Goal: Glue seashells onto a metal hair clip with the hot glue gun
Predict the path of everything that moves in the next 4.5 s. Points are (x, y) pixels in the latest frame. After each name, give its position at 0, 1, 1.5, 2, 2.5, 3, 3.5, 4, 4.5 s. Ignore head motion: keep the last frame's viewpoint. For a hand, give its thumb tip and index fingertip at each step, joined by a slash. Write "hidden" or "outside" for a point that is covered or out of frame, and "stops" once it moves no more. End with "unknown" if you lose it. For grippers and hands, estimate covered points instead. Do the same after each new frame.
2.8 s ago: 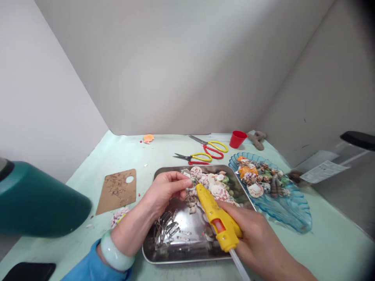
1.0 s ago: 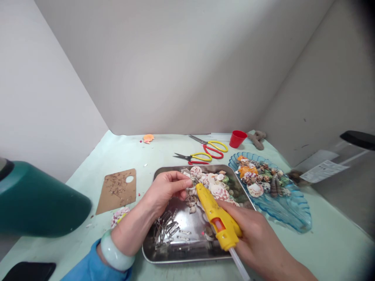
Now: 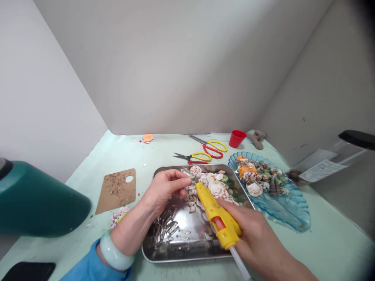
yellow hot glue gun: (217, 217) (218, 216) (218, 216) (218, 217) (221, 213) (224, 206) stops
right hand: (227, 224)/(213, 205) (227, 226)/(212, 204) (227, 226)/(213, 204) (228, 226)/(212, 205) (225, 219)/(214, 215) (219, 221)/(223, 225) (220, 221)/(225, 224) (220, 220)/(226, 225) (219, 220)/(221, 221)

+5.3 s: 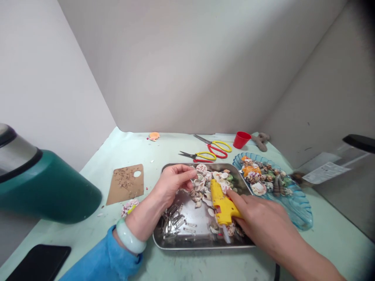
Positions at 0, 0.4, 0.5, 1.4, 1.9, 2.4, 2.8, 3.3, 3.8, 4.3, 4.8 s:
metal hair clip: (197, 171) (196, 170) (195, 170) (183, 163) (196, 167) (205, 173) (208, 175) (209, 177) (208, 175) (208, 175) (212, 185)
small white speckled seashell: hidden hidden hidden hidden (211, 186) (214, 176) (213, 175) (212, 175) (213, 177) (213, 177) (213, 185)
left hand: (199, 172)/(195, 174) (197, 172)/(194, 173) (196, 171)/(193, 173) (185, 163)/(182, 164) (199, 169)/(195, 170) (207, 175)/(203, 176) (212, 178)/(208, 180) (212, 180)/(210, 183) (210, 177)/(207, 178) (209, 175)/(209, 179) (219, 189)/(212, 186)
right hand: (243, 214)/(229, 193) (237, 221)/(229, 201) (241, 221)/(232, 203) (192, 193)/(190, 194) (216, 182)/(214, 192) (220, 179)/(218, 174) (219, 180)/(216, 174) (218, 182)/(215, 175) (222, 180)/(218, 179) (223, 182)/(218, 182) (224, 186)/(218, 187)

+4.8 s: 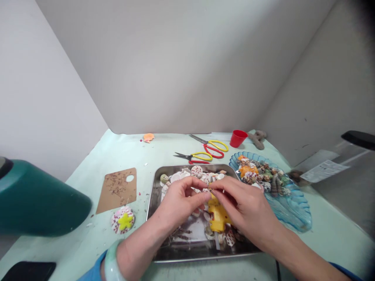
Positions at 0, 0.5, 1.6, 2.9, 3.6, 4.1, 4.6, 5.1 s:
yellow hot glue gun: (218, 213) (218, 213) (221, 194) (216, 176) stops
metal hair clip: (206, 190) (205, 192) (196, 180) (202, 189) stops
small white speckled seashell: (207, 190) (206, 193) (197, 182) (203, 191) stops
left hand: (212, 194)/(206, 190) (208, 198)/(205, 194) (203, 181)/(195, 182) (207, 191)/(202, 192) (206, 192)/(204, 191) (207, 193)/(204, 194) (207, 192)/(203, 190) (206, 192)/(205, 188)
right hand: (218, 191)/(211, 192) (216, 193)/(207, 192) (234, 203)/(239, 206) (209, 195)/(206, 197) (210, 198)/(208, 200) (210, 198)/(207, 200) (211, 198)/(205, 196) (211, 198)/(205, 196)

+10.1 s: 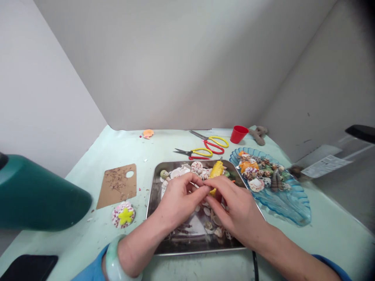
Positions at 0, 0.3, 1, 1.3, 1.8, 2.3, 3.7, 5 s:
small white speckled seashell: hidden hidden hidden hidden (205, 190) (206, 190) hidden (206, 183)
right hand: (212, 196)/(203, 186) (210, 194)/(205, 186) (211, 196)/(206, 188) (210, 195)/(206, 191) (212, 193)/(205, 190) (212, 193)/(207, 191) (211, 193)/(205, 188) (211, 193)/(207, 194)

